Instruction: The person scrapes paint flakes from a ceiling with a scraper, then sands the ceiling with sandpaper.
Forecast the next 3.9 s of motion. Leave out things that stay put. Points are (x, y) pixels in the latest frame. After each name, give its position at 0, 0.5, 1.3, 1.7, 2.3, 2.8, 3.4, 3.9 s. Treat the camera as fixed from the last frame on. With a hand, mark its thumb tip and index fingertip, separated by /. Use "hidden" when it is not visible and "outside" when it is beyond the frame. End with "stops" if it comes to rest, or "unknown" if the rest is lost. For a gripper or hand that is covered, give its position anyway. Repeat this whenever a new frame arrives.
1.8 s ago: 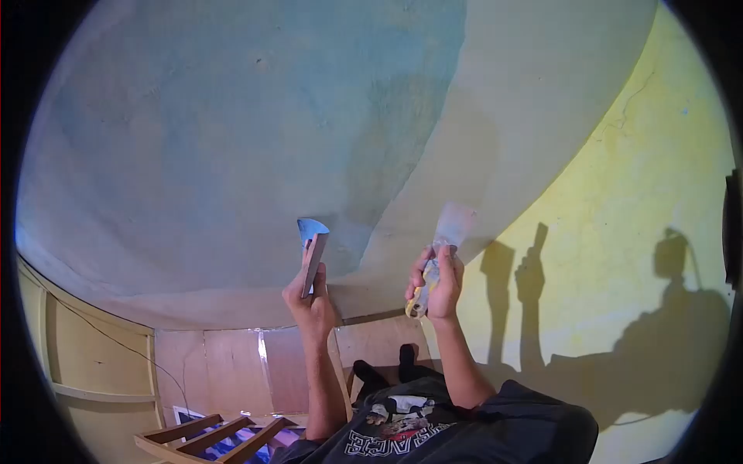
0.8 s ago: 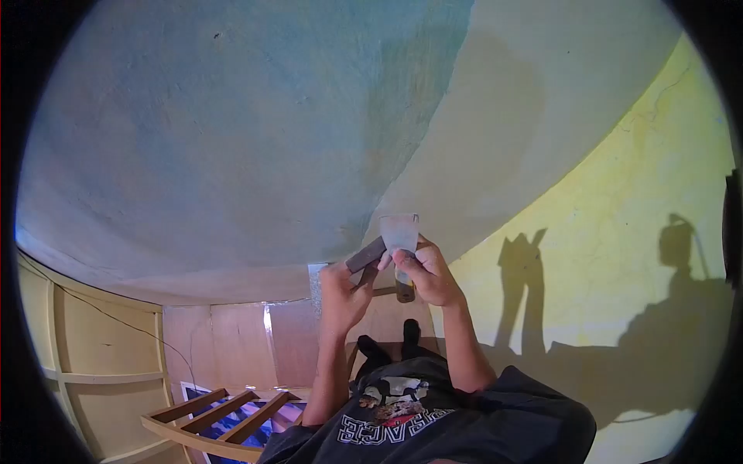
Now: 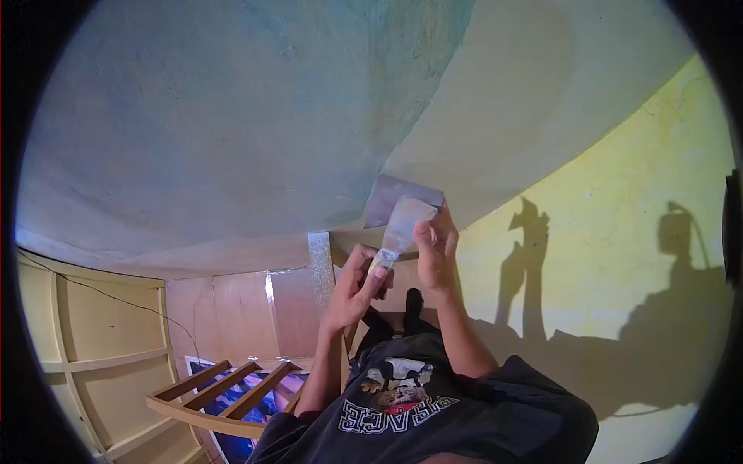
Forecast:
metal scraper with yellow handle: (394, 245) (337, 200) (348, 199) (350, 199) (355, 203) (363, 200) stops
folded gray and blue sandpaper: (395, 197) (509, 166) (490, 177) (490, 176) (499, 179) stops
left hand: (380, 267)/(379, 265) (337, 211)/(328, 221) (347, 208)/(337, 229) (351, 207)/(345, 225) (359, 208)/(356, 224) (367, 206)/(367, 220) stops
right hand: (417, 222)/(414, 204) (484, 173)/(516, 161) (471, 184)/(479, 180) (472, 185)/(480, 181) (482, 188)/(490, 183) (480, 192)/(488, 186) stops

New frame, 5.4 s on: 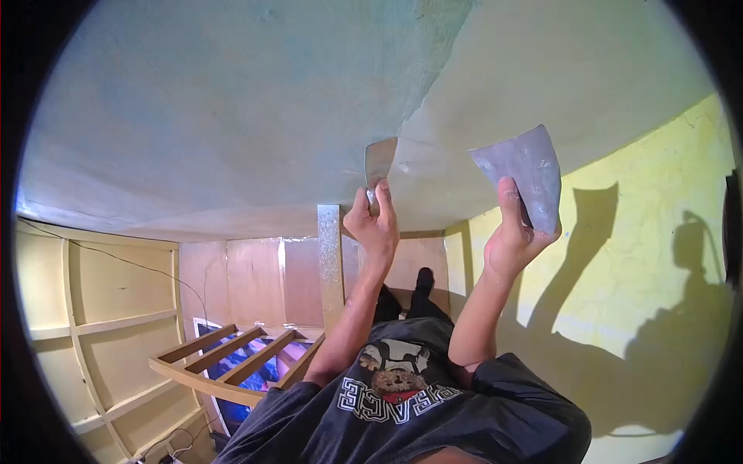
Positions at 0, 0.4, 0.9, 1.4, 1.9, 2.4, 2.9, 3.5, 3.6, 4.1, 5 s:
metal scraper with yellow handle: (375, 177) (375, 176) (378, 171) (377, 164) (374, 159) (373, 162) (367, 170) (382, 186) (381, 184) (378, 172) (373, 172)
folded gray and blue sandpaper: (524, 172) (524, 171) (527, 173) (537, 179) (538, 180) (538, 179) (538, 177) (530, 175) (533, 176) (540, 179) (540, 180)
left hand: (379, 179)/(380, 193) (379, 183)/(380, 196) (378, 174)/(382, 182) (381, 171)/(381, 176) (377, 167)/(375, 170) (377, 171)/(375, 173) (356, 174)/(373, 190) (373, 202)/(378, 207) (385, 203)/(377, 196) (382, 181)/(373, 192) (375, 179)/(375, 187)
right hand: (509, 177)/(518, 176) (507, 178)/(516, 176) (510, 177)/(519, 175) (522, 182)/(530, 181) (524, 185)/(529, 184) (522, 186)/(529, 183) (521, 182)/(529, 181) (508, 188)/(523, 175) (512, 188)/(526, 176) (524, 187)/(533, 182) (522, 186)/(529, 185)

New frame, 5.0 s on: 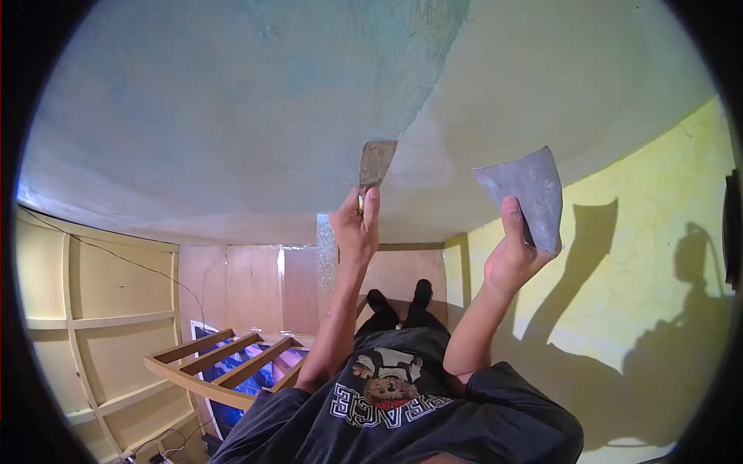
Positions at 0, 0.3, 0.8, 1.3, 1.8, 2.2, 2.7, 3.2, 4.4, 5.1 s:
metal scraper with yellow handle: (369, 183) (370, 183) (371, 181) (372, 178) (372, 179) (372, 175) (371, 177) (371, 179) (376, 272) (389, 283)
folded gray and blue sandpaper: (528, 191) (525, 190) (525, 189) (525, 191) (528, 191) (532, 193) (527, 191) (525, 190) (432, 277) (468, 267)
left hand: (371, 190)/(371, 198) (370, 189)/(371, 199) (372, 191)/(373, 197) (376, 187)/(377, 194) (376, 188)/(377, 196) (377, 184)/(378, 193) (376, 187)/(377, 192) (375, 187)/(377, 193) (388, 281)/(377, 290) (394, 291)/(387, 299)
right hand: (510, 198)/(518, 197) (509, 195)/(518, 194) (508, 196)/(516, 195) (508, 197)/(518, 195) (510, 196)/(519, 193) (515, 197)/(522, 195) (509, 198)/(519, 195) (506, 197)/(517, 194) (436, 296)/(455, 299) (466, 290)/(473, 293)

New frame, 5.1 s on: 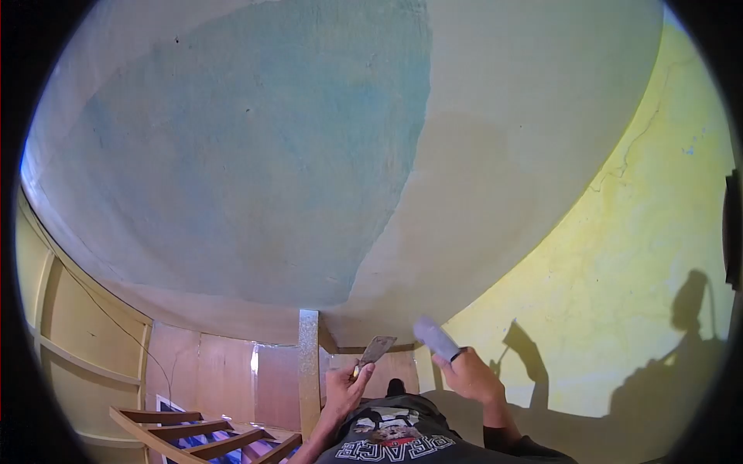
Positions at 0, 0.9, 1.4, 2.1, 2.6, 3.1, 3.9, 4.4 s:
metal scraper with yellow handle: (366, 360) (347, 354) (371, 369) (360, 356) (348, 350) (361, 384) (363, 379) (367, 373)
folded gray and blue sandpaper: (437, 339) (396, 382) (407, 345) (405, 315) (412, 330) (392, 341) (420, 333) (405, 344)
left hand: (370, 365)/(365, 375) (355, 363)/(350, 371) (373, 372)/(358, 379) (359, 362)/(354, 361) (349, 358)/(353, 366) (370, 399)/(360, 402) (361, 390)/(368, 391) (367, 382)/(370, 379)
right hand: (436, 357)/(444, 361) (402, 394)/(408, 394) (405, 371)/(406, 363) (400, 336)/(407, 340) (412, 345)/(407, 331) (411, 356)/(407, 348) (421, 354)/(425, 358) (417, 351)/(405, 349)

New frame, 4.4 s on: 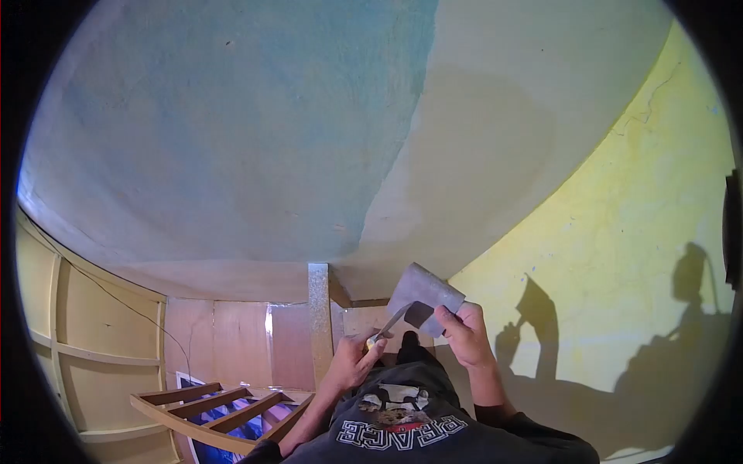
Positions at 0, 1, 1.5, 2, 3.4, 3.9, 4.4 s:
metal scraper with yellow handle: (384, 331) (377, 327) (380, 332) (377, 330) (321, 301) (322, 286) (384, 254)
folded gray and blue sandpaper: (425, 297) (408, 309) (432, 279) (403, 291) (392, 292) (358, 277) (371, 253)
left hand: (385, 341)/(388, 336) (378, 334)/(382, 346) (379, 343)/(376, 358) (374, 336)/(368, 347) (323, 309)/(330, 323) (353, 286)/(342, 294) (383, 276)/(372, 264)
right hand: (439, 304)/(426, 302) (423, 328)/(422, 325) (443, 291)/(441, 290) (415, 315)/(412, 313) (400, 314)/(401, 310) (385, 286)/(400, 278) (376, 263)/(382, 262)

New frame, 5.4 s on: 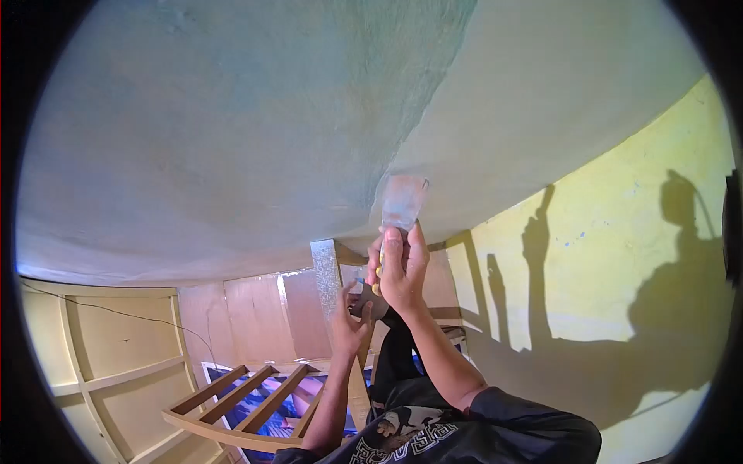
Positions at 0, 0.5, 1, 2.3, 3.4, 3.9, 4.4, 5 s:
metal scraper with yellow handle: (396, 225) (394, 216) (391, 213) (396, 200) (399, 204) (504, 220) (448, 186) (433, 188)
folded gray and blue sandpaper: (370, 303) (364, 305) (301, 242) (294, 208) (294, 207) (413, 190) (265, 243) (264, 228)
left hand: (369, 305)/(354, 283) (361, 302)/(354, 291) (311, 265)/(296, 266) (311, 221)/(302, 184) (315, 222)/(301, 186) (408, 242)/(449, 172) (285, 270)/(271, 229) (285, 252)/(272, 209)
right hand: (391, 230)/(383, 229) (387, 222)/(377, 223) (387, 219)/(373, 224) (391, 204)/(376, 209) (392, 212)/(382, 220) (490, 238)/(474, 204) (440, 205)/(414, 182) (425, 207)/(392, 193)

